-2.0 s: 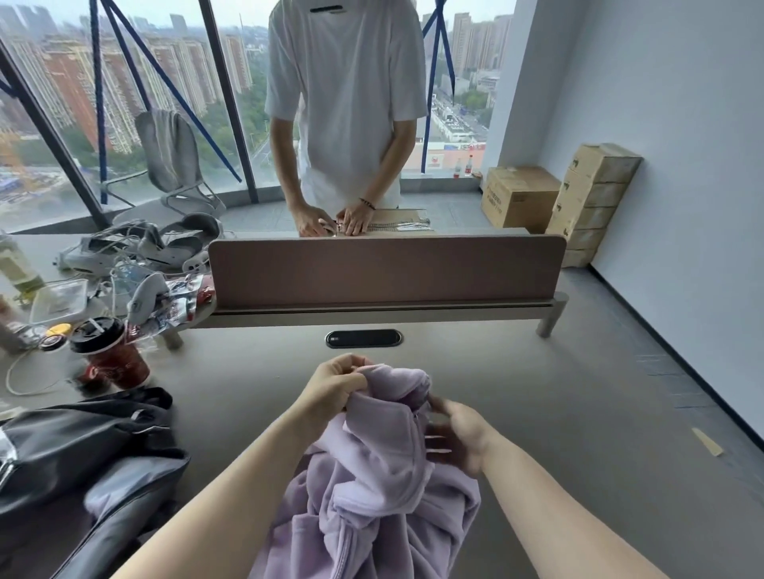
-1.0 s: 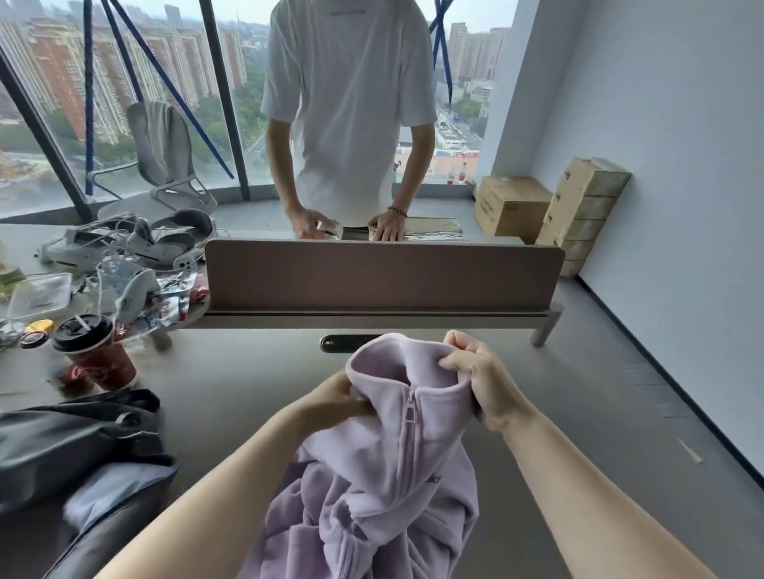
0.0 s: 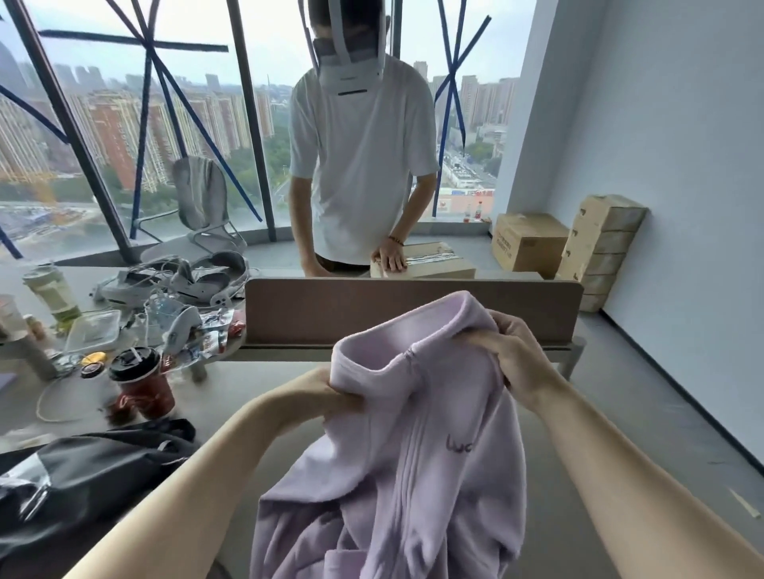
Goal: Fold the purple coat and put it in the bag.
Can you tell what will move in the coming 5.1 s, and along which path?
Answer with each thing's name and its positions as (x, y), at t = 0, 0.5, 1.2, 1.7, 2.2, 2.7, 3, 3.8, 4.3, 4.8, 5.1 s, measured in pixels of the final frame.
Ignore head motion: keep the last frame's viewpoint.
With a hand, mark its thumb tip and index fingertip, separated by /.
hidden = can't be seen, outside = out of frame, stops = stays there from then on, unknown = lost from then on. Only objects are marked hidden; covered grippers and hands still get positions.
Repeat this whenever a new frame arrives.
purple fleece coat: (403, 472) (406, 456) (533, 361) (702, 432) outside outside (718, 361) (625, 369) (627, 408) (626, 436) (557, 480)
left hand: (364, 411)/(374, 394) (362, 310)/(342, 339) (477, 189)/(465, 206) outside outside/(732, 183) outside outside (557, 304)/(520, 281) (476, 437)/(466, 429) (414, 451)/(411, 437) (384, 422)/(387, 397)
right hand: (461, 339)/(454, 337) (481, 329)/(486, 332) (631, 187)/(623, 210) outside/(674, 177) outside outside outside outside outside outside outside

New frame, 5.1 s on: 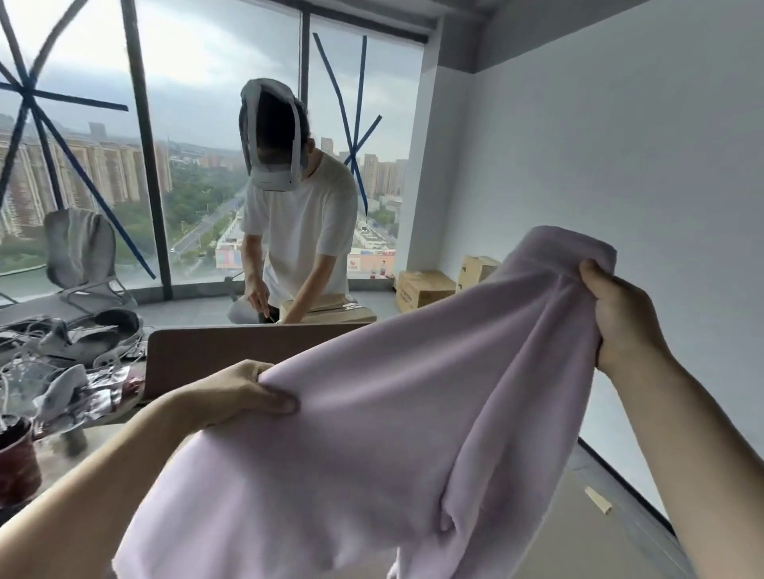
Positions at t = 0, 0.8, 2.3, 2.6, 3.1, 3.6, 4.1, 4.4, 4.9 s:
purple fleece coat: (412, 436) (410, 480) (393, 483) (393, 474) (396, 454) (379, 492) (372, 488) (369, 503) (358, 503)
left hand: (293, 420)/(296, 406) (346, 463)/(327, 466) (294, 478)/(293, 497) (292, 482)/(295, 492) (292, 499)/(270, 480) (241, 518)/(250, 517) (243, 509)/(238, 509) (259, 508)/(240, 511) (263, 489)/(268, 477)
right hand: (579, 260)/(564, 277) (493, 400)/(489, 413) (323, 535)/(323, 540) (326, 509)/(327, 470) (329, 426)/(323, 421) (305, 566)/(295, 564) (331, 561)/(327, 533) outside/(388, 554) (451, 516)/(469, 510)

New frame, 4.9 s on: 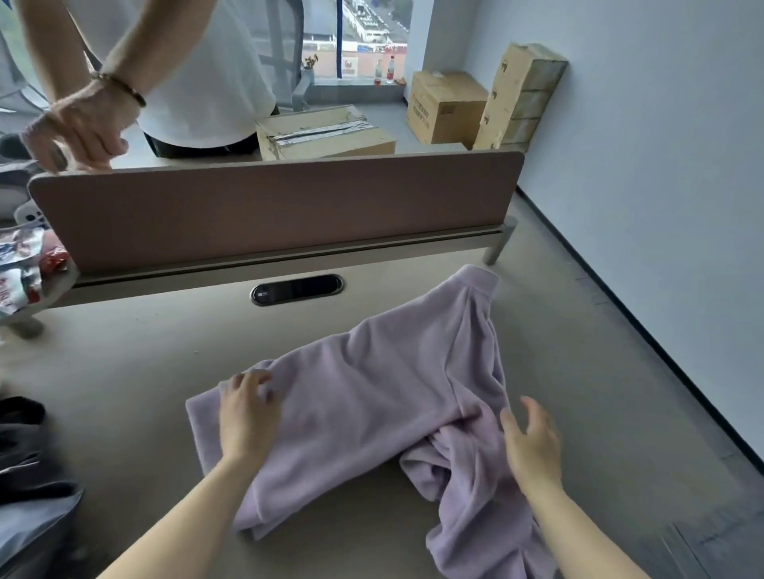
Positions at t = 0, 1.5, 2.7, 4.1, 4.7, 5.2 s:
purple fleece coat: (388, 400) (422, 397) (427, 402) (437, 398) (412, 410) (403, 415)
left hand: (268, 391)/(272, 375) (377, 405)/(376, 385) (431, 369)/(427, 339) (440, 368)/(444, 345) (467, 457)/(474, 455) (480, 435)/(465, 462)
right hand: (503, 415)/(521, 403) (517, 442)/(503, 430) (514, 426)/(520, 441) (575, 479)/(548, 485) (553, 530)/(559, 540) (508, 429)/(520, 439)

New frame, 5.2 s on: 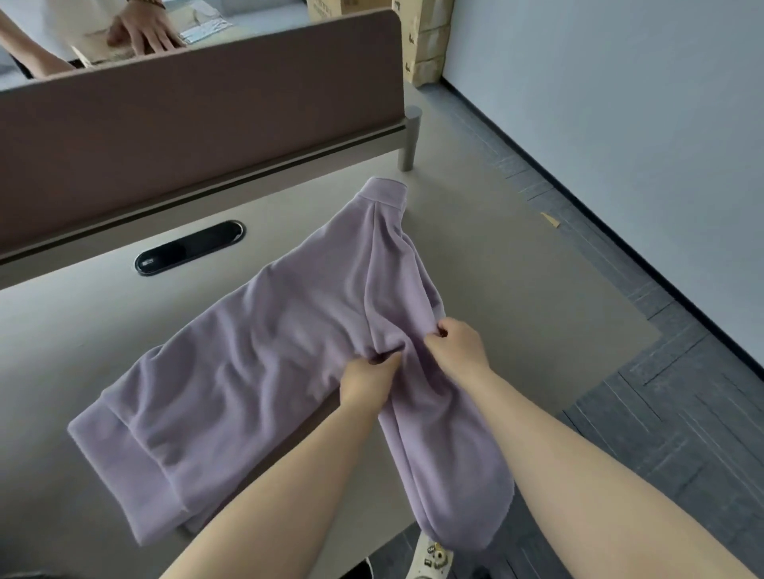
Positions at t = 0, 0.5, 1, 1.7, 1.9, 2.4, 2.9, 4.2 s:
purple fleece coat: (320, 352) (326, 346) (343, 324) (337, 329) (335, 328) (333, 335) (335, 336) (335, 369)
left hand: (403, 352)/(392, 382) (377, 338)/(379, 343) (385, 355)/(384, 358) (383, 347)/(383, 352) (380, 349)/(377, 352) (391, 369)/(378, 364) (405, 381)/(395, 381) (368, 441)/(397, 460)
right hand: (434, 338)/(445, 345) (441, 352)/(445, 343) (435, 315)/(428, 330) (425, 328)/(407, 348) (419, 340)/(413, 353) (436, 353)/(440, 364) (454, 344)/(453, 353) (480, 439)/(498, 457)

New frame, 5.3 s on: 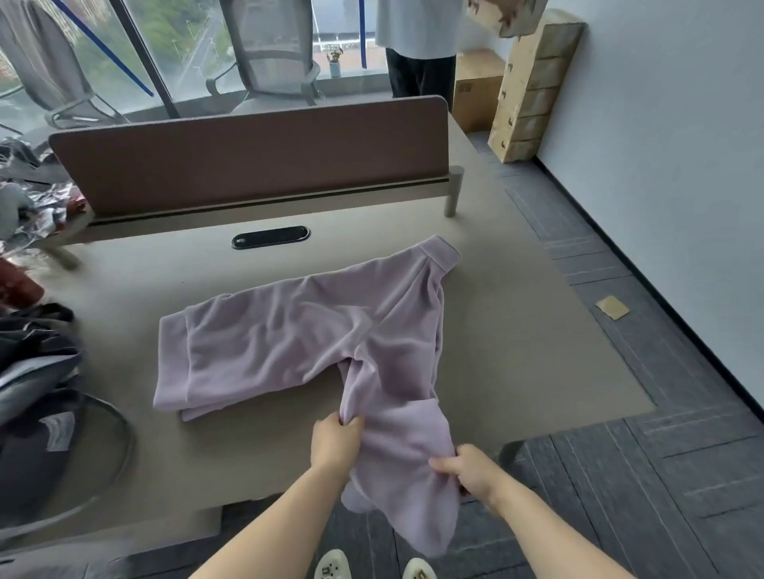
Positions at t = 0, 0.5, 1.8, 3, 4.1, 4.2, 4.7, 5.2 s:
purple fleece coat: (346, 340) (329, 326) (306, 324) (303, 323) (333, 344) (334, 343) (327, 343) (321, 337)
left hand: (358, 420)/(351, 437) (339, 343)/(343, 357) (284, 330)/(277, 305) (231, 306)/(226, 314) (376, 433)/(374, 427) (377, 445)/(381, 423) (372, 456)/(382, 447) (349, 434)/(361, 415)
right hand: (426, 466)/(426, 472) (414, 339)/(412, 348) (329, 278)/(350, 275) (395, 318)/(391, 312) (408, 446)/(410, 452) (407, 468)/(404, 469) (436, 455)/(420, 457) (429, 469)/(427, 485)

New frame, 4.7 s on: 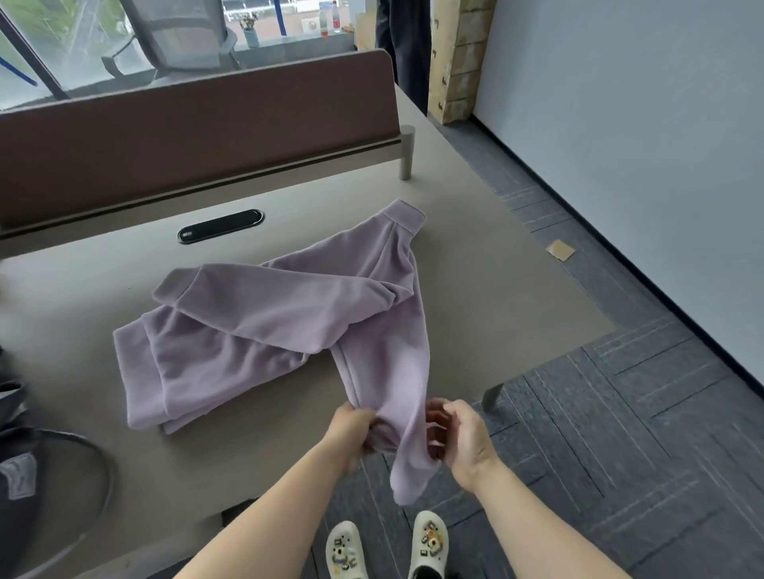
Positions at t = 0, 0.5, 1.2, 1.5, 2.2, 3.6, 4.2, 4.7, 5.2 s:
purple fleece coat: (310, 322) (303, 318) (305, 318) (304, 320) (310, 323) (248, 307) (271, 304) (280, 317) (321, 314)
left hand: (377, 424)/(384, 413) (350, 408)/(358, 388) (363, 414)/(383, 390) (361, 411)/(380, 389) (371, 418)/(370, 416) (218, 321)/(227, 326) (188, 289)/(189, 304) (200, 309)/(186, 322) (219, 343)/(239, 313)
right hand: (439, 409)/(424, 414) (433, 423)/(435, 438) (411, 430)/(395, 427) (411, 428)/(402, 435) (426, 423)/(423, 432) (261, 255)/(259, 253) (323, 273)/(333, 259) (322, 328)/(316, 325) (353, 338)/(330, 333)

